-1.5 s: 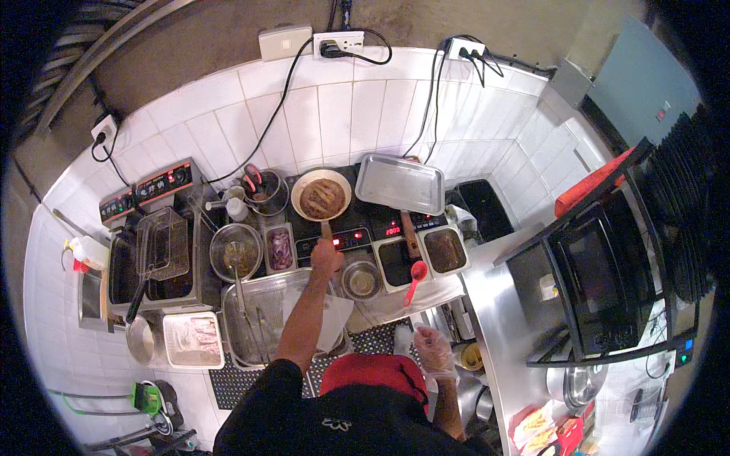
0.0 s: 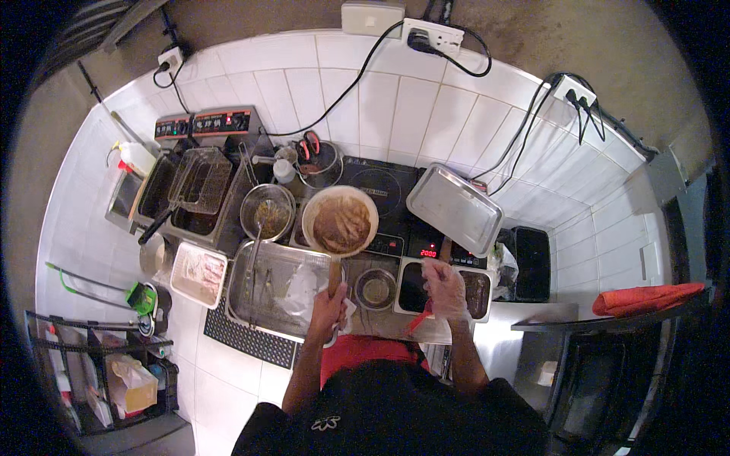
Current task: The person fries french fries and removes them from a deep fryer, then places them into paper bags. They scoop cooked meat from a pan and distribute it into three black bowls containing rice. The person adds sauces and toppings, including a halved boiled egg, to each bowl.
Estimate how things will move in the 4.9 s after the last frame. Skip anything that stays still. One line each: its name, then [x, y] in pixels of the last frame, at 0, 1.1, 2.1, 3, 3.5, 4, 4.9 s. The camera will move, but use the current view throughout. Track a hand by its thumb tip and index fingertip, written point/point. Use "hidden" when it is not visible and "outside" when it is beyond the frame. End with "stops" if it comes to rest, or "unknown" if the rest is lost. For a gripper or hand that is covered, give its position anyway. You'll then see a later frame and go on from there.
cream frying pan with meat strips and brown sauce: [340, 221] [369, 189] [372, 186] [372, 186] [372, 186] [372, 186] [375, 226]
flat rectangular metal tray: [454, 210] [470, 194] [523, 220] [459, 212] stops
left hand: [345, 285]/[344, 301] [365, 240]/[356, 253] [434, 275]/[425, 251] [413, 263]/[392, 257] [409, 267]/[393, 258] [393, 252]/[382, 241] [375, 288]/[370, 290]
right hand: [424, 270]/[423, 266] [508, 224]/[502, 230] [547, 269]/[537, 272] [495, 240]/[483, 248] [516, 270]/[508, 269] [515, 289]/[503, 284] [256, 302]/[271, 297]

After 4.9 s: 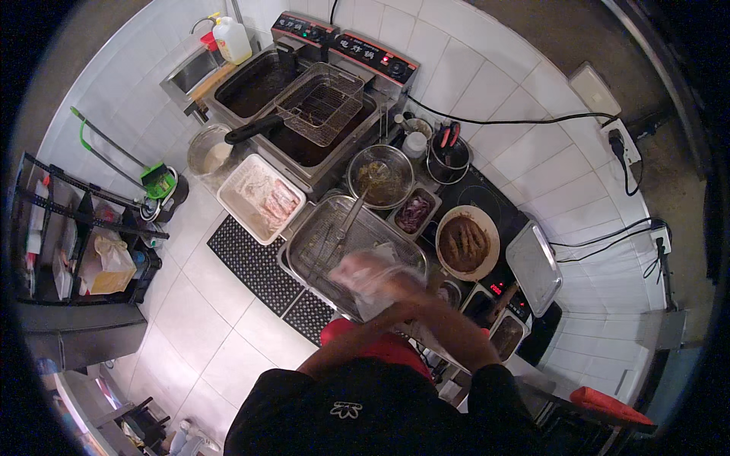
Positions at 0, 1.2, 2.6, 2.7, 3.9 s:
cream frying pan with meat strips and brown sauce: [468, 243] [439, 401] outside outside outside
metal tongs: [323, 258] outside outside outside outside
left hand: [437, 296]/[428, 294] [386, 390]/[385, 384] outside outside outside
right hand: [335, 268]/[349, 267] outside outside outside outside

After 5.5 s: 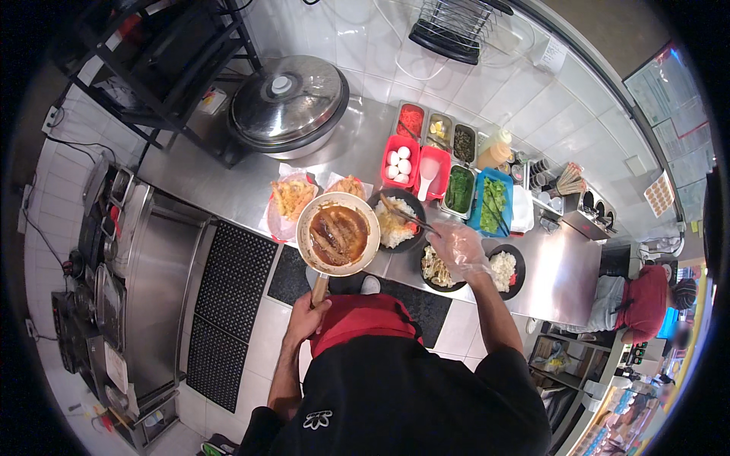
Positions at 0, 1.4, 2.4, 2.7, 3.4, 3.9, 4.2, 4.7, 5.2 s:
cream frying pan with meat strips and brown sauce: [338, 234] [334, 231] [355, 221] [342, 225] [328, 220] [376, 181] [392, 188] [387, 203] [401, 193]
metal tongs: [412, 218] [416, 218] [369, 230] [408, 224] [419, 222] [452, 219] [456, 230] [457, 235] [458, 240]
left hand: [330, 302]/[327, 304] [327, 300]/[324, 300] [340, 291]/[334, 295] [332, 293]/[327, 296] [318, 286]/[316, 296] [340, 242]/[323, 245] [349, 242]/[332, 243] [341, 259]/[326, 260] [354, 248]/[338, 250]
right hand: [430, 238]/[436, 230] [435, 238]/[440, 228] [393, 252]/[396, 238] [428, 245]/[431, 233] [427, 237]/[435, 225] [460, 245]/[468, 237] [464, 251]/[468, 243] [462, 257]/[468, 251] [464, 264]/[468, 257]

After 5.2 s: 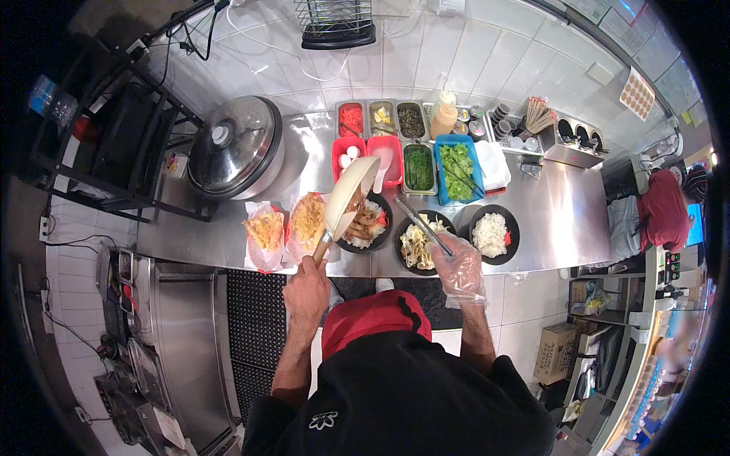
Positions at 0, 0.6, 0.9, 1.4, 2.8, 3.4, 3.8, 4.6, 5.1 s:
cream frying pan with meat strips and brown sauce: [351, 197] [340, 208] [337, 205] [337, 207] [345, 210] [359, 204] [359, 204] [363, 211] [317, 220]
metal tongs: [422, 225] [372, 222] [372, 219] [352, 226] [364, 231] [386, 211] [372, 226] [370, 226] [378, 236]
left hand: [323, 264]/[310, 270] [313, 272]/[299, 277] [305, 268]/[292, 271] [300, 265]/[286, 268] [301, 265]/[287, 268] [309, 257]/[295, 258] [308, 255]/[294, 256] [306, 259]/[293, 260] [313, 286]/[308, 295]
right hand: [433, 247]/[440, 238] [386, 234]/[389, 233] [385, 231]/[385, 228] [375, 246]/[375, 236] [381, 250]/[388, 252] [396, 231]/[402, 236] [388, 240]/[396, 245] [382, 236]/[388, 236] [390, 244]/[388, 258]

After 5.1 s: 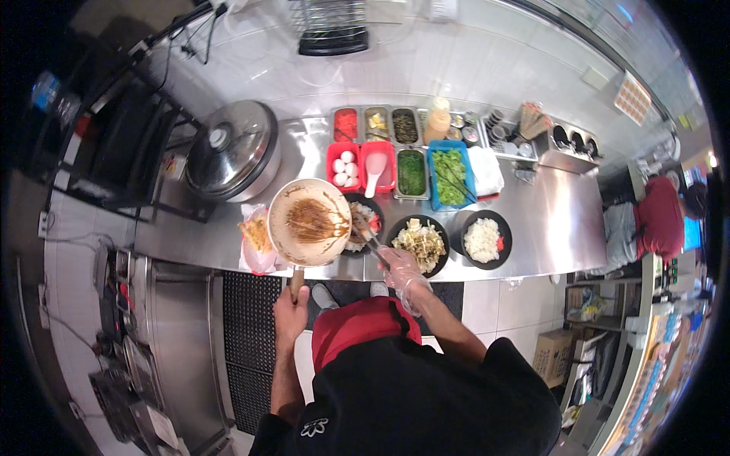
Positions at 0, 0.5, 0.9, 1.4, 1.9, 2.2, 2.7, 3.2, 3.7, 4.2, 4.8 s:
cream frying pan with meat strips and brown sauce: [309, 222] [256, 260] [138, 324] [101, 332] [103, 319] stops
metal tongs: [370, 239] hidden hidden hidden [111, 286] [103, 327] hidden hidden hidden hidden hidden
white paper sheet: [155, 426] [155, 426] [155, 426] [155, 426] [155, 426] [155, 426] [141, 358] [152, 350] [149, 376] [172, 423] [159, 426]
left hand: [305, 287]/[300, 296] [293, 303]/[301, 316] [187, 344]/[198, 351] [124, 337]/[132, 340] [124, 322]/[131, 326] [133, 329]/[134, 339] [145, 359]/[147, 364] [153, 351]/[153, 355] [159, 392]/[163, 391] [190, 441]/[191, 442] [181, 450]/[180, 454]
right hand: [382, 248]/[380, 261] [393, 240]/[398, 234] [371, 233]/[373, 232] [196, 237]/[197, 245] [116, 278]/[117, 278] [106, 330]/[106, 326] [94, 336]/[99, 338] [107, 328]/[111, 327] [107, 331]/[110, 329] [114, 338]/[118, 335] [120, 324]/[124, 319]

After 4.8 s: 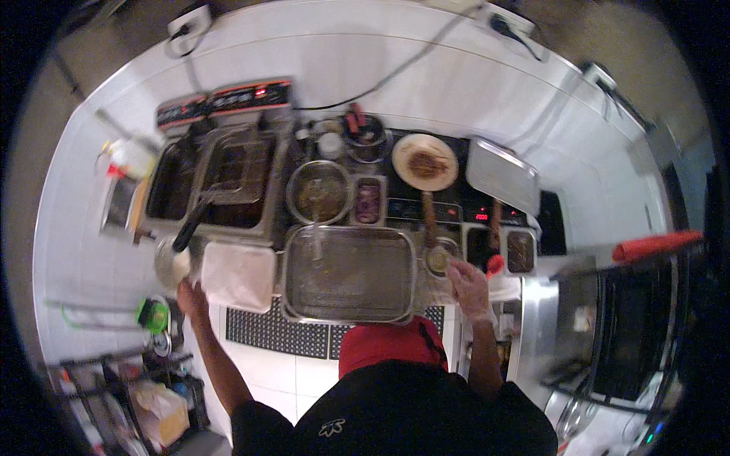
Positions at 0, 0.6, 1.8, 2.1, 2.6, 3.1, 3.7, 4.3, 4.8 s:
flat rectangular metal tray: [503, 176] [493, 177] [427, 165] stops
wooden spoon: hidden hidden hidden hidden [363, 127] [396, 106] [515, 171] [516, 200] [519, 183]
left hand: [198, 286]/[189, 280] [392, 264]/[370, 251] [384, 270]/[379, 268] [341, 343]/[338, 339] [387, 402]/[385, 405] [371, 393]/[370, 396] [363, 354]/[358, 358] [389, 376]/[377, 378] [385, 370]/[374, 368]
right hand: [455, 266]/[454, 263] [522, 207]/[519, 211] [511, 235]/[513, 226] [453, 170]/[455, 153] [357, 130]/[360, 121] [405, 104]/[407, 109] [519, 193]/[513, 189] [522, 214]/[519, 199] [521, 199]/[520, 196]

